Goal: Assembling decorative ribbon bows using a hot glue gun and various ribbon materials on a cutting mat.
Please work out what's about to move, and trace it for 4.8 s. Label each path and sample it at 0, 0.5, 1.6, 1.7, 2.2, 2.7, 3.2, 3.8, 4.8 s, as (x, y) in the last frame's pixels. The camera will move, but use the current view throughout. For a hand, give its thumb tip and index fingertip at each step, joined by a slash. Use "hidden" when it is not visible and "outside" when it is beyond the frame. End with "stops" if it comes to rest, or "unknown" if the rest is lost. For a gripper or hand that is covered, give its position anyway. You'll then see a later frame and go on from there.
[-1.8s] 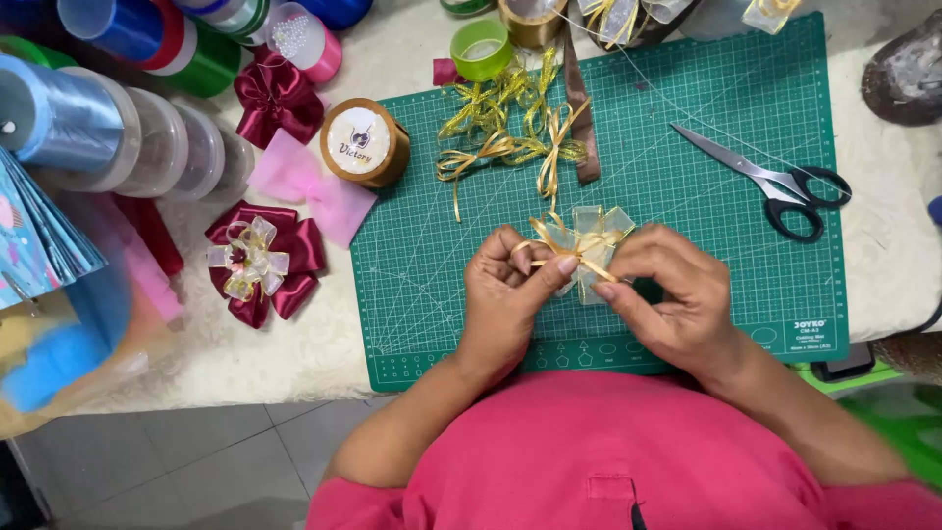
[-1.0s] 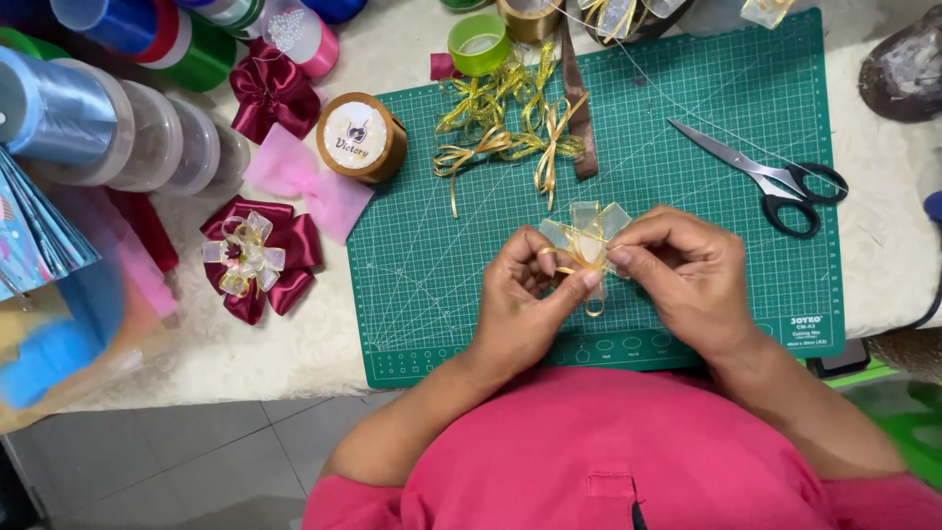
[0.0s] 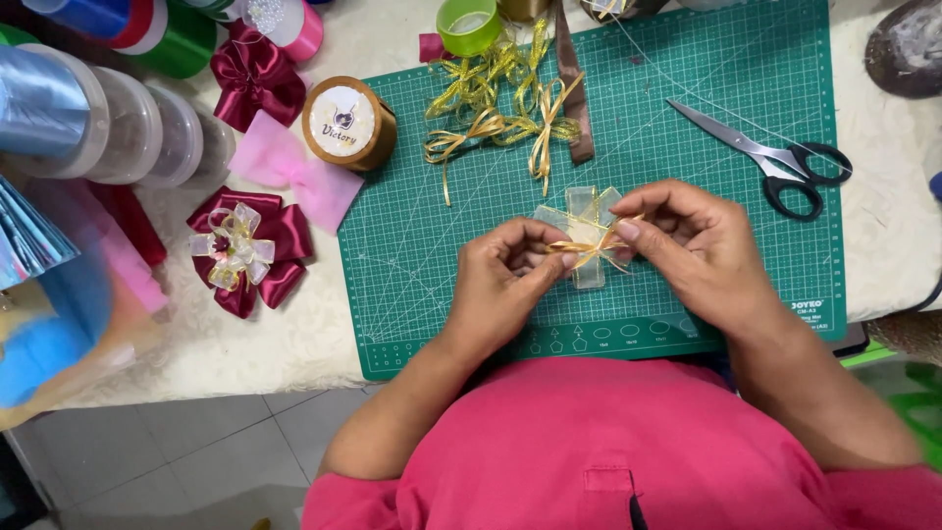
gold satin ribbon bow: (592, 247) (593, 245) (606, 282) (603, 274) (536, 247) (523, 226) (538, 180) (543, 184) (547, 187)
sheer white gold-edged ribbon flower: (584, 233) (584, 233) (584, 233) (584, 233) (584, 233) (584, 233) (554, 215) (557, 217) (568, 214)
blue hot glue gun: (936, 185) (936, 185) (930, 140) (930, 137) (717, 233) (652, 221) (627, 216) (627, 214) (780, 150)
left hand: (568, 256)/(562, 240) (576, 251)/(571, 241) (571, 281)/(563, 279) (570, 275)/(561, 273) (505, 252)/(499, 254) (489, 233)/(486, 235) (507, 191)/(507, 192) (512, 193)/(509, 194) (515, 198)/(512, 197)
right hand: (620, 227)/(613, 210) (606, 257)/(610, 207) unknown

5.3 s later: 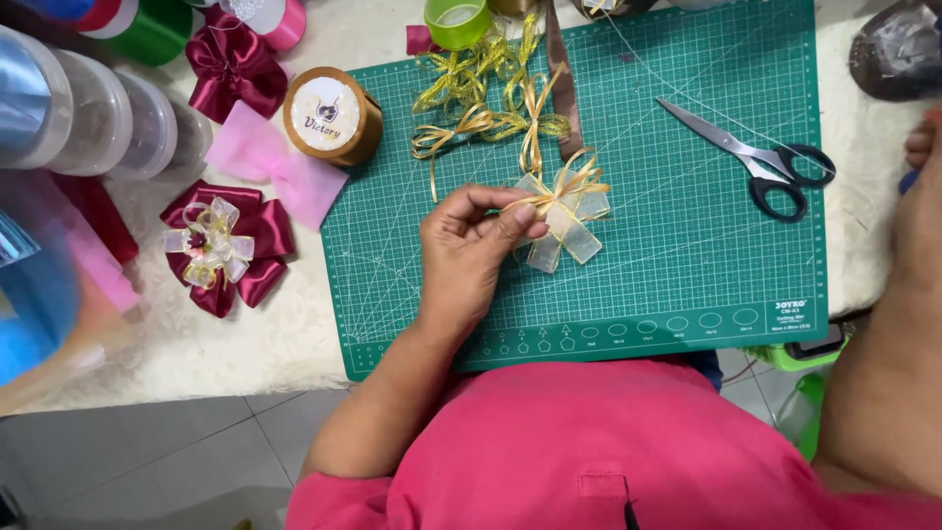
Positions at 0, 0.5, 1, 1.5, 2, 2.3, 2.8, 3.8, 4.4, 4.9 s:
gold satin ribbon bow: (556, 197) (563, 200) (561, 193) (585, 199) (586, 204) (581, 213) (574, 217) (566, 221) stops
left hand: (528, 206)/(519, 200) (540, 213)/(531, 206) (534, 207)/(530, 202) (561, 220)/(557, 215) (562, 216)/(554, 212) (566, 223)/(545, 214) (565, 229)/(561, 185) (559, 213)/(567, 214) (546, 209)/(561, 214) (546, 210)/(560, 213)

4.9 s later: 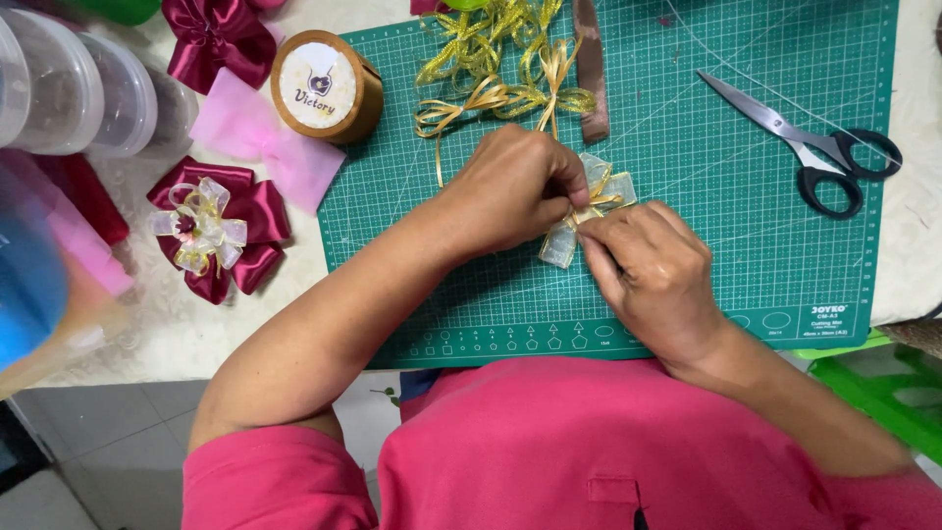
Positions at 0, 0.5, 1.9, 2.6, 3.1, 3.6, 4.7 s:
gold satin ribbon bow: (586, 211) (589, 209) (583, 214) (581, 205) (581, 202) (582, 205) (551, 216)
sheer white gold-edged ribbon flower: (577, 211) (577, 211) (577, 211) (577, 206) (577, 205) (579, 208) (557, 213)
left hand: (563, 196)/(580, 200) (562, 198)/(581, 202) (559, 179)/(574, 188) (551, 235)/(579, 210) (589, 253)/(577, 211) (588, 267)/(575, 211) (595, 290)/(566, 221)
right hand: (586, 227)/(581, 233) (586, 225)/(580, 234) (585, 231)/(583, 234) (587, 230)/(582, 233) (595, 239)/(586, 239) (604, 175)/(609, 169) (537, 194)/(537, 192)

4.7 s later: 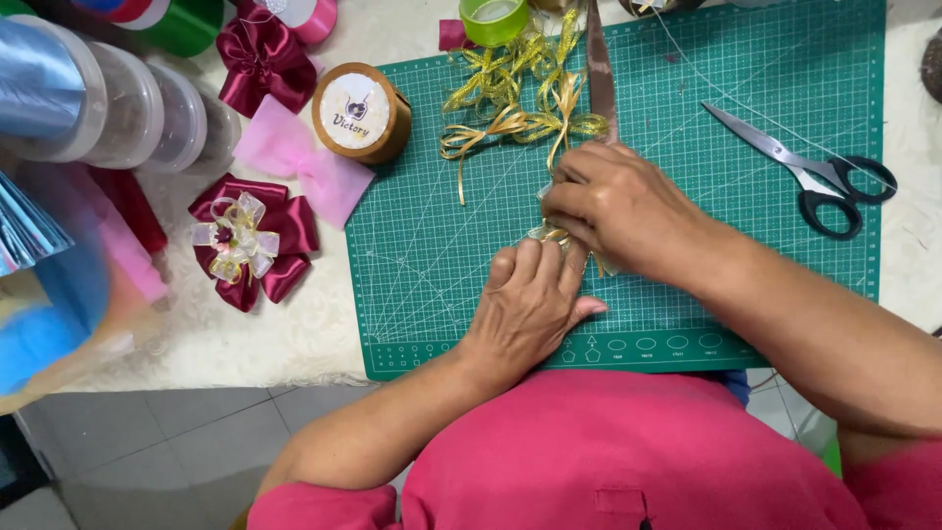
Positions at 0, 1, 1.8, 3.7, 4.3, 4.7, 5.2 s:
gold satin ribbon bow: (565, 233) (585, 222) stops
blue hot glue gun: hidden hidden hidden (930, 185) (682, 279) (672, 270) (671, 265)
left hand: (607, 303)/(578, 237) (619, 314)/(588, 227) (601, 297)/(587, 233) (577, 269)/(581, 263) (593, 287)/(572, 245) stops
right hand: (552, 212)/(551, 210) (589, 178)/(580, 167) (601, 242)/(594, 232) (869, 277)/(876, 232) (685, 305)/(707, 304) (680, 298)/(700, 294) (677, 297)/(698, 281)

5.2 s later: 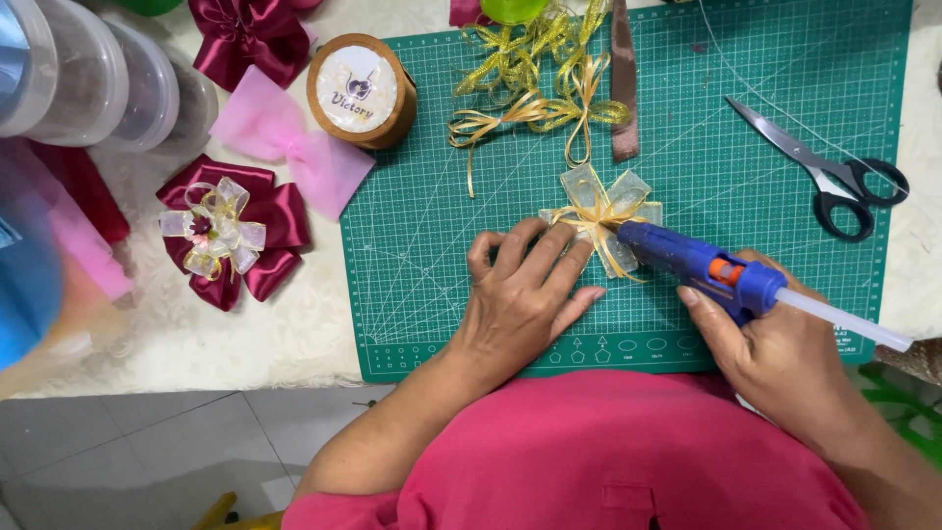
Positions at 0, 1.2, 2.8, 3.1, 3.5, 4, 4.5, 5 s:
blue hot glue gun: (704, 266) (702, 267) outside outside stops
glittery gold ribbon bow: (561, 110) (561, 110) (554, 79) (541, 64) (595, 106) (535, 89) (612, 183) (610, 226)
gold satin ribbon bow: (584, 113) (584, 113) (573, 115) (560, 119) (569, 216) (578, 193) stops
bunch of glittery gold ribbon bows: (520, 49) (520, 49) (533, 42) (543, 43) (563, 44) (550, 44) (523, 57) (523, 57)
left hand: (604, 283)/(584, 246) (602, 280)/(585, 244) (538, 120)/(525, 112) (519, 75)/(515, 84) (575, 133)/(584, 140) (527, 112)/(540, 118) (595, 198)/(600, 148) (626, 233)/(597, 140)
right hand: (690, 295)/(708, 278) (692, 299)/(716, 272) outside (925, 221)/outside (694, 197)/(741, 96) (608, 80)/(625, 20) (619, 212)/(619, 206) (613, 264)/(610, 245)

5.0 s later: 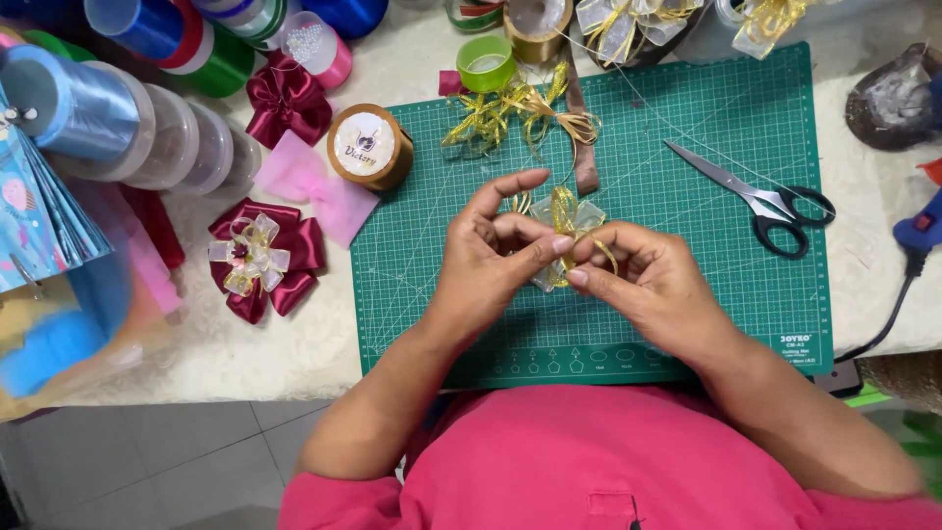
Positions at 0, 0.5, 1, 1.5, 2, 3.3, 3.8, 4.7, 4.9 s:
glittery gold ribbon bow: (565, 243) (567, 254) (577, 257) (581, 253) (584, 251) (567, 244) (568, 252) (564, 239) (565, 239)
left hand: (571, 244)/(546, 173) (573, 276)/(559, 179) (575, 271)/(560, 173) (581, 264)/(561, 173) (576, 256)/(563, 175) (550, 256)/(572, 220) (564, 260)/(572, 207) (555, 233)/(547, 242) (556, 234)/(548, 242)
right hand: (572, 276)/(569, 260) (613, 255)/(614, 222) (587, 265)/(587, 257) (596, 252)/(589, 254) (602, 249)/(597, 250) (591, 246)/(584, 252) (590, 256)/(583, 264) (584, 246)/(578, 251) (584, 246)/(577, 251)

